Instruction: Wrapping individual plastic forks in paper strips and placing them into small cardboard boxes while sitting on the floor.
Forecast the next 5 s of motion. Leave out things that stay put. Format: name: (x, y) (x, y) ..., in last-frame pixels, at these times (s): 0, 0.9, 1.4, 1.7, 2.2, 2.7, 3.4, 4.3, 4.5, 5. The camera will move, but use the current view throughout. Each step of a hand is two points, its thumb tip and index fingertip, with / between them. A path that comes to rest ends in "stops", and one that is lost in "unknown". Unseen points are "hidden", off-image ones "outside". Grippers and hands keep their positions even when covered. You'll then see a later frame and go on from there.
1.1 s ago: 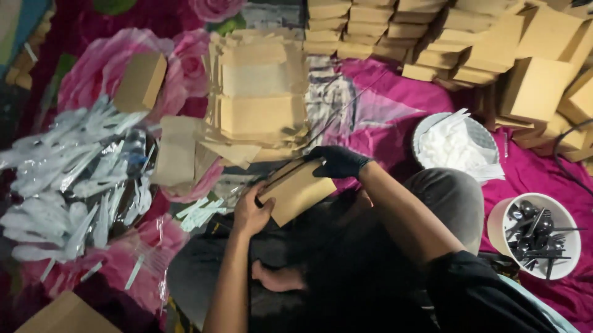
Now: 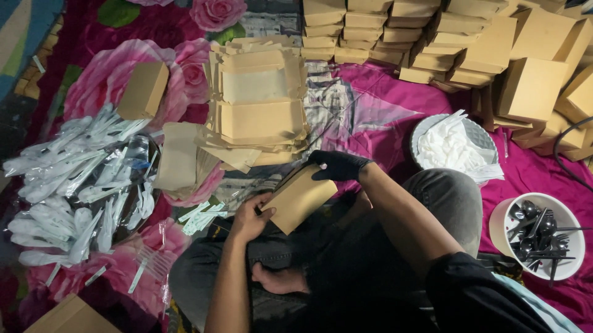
left hand: (275, 210)/(270, 197) (276, 214)/(269, 200) (286, 178)/(289, 176) (301, 168)/(305, 164) (304, 173)/(309, 164) (306, 174)/(311, 167) (311, 169)/(312, 167) (315, 174)/(316, 171) (303, 170)/(305, 168) (276, 204)/(270, 190)
right hand: (312, 178)/(309, 162) (312, 178)/(308, 163) (313, 182)/(307, 163) (313, 182)/(308, 162) (316, 187)/(311, 167) (313, 188)/(311, 166) (318, 192)/(314, 170) (318, 191)/(317, 173) (316, 187)/(312, 171) (301, 162)/(295, 157)

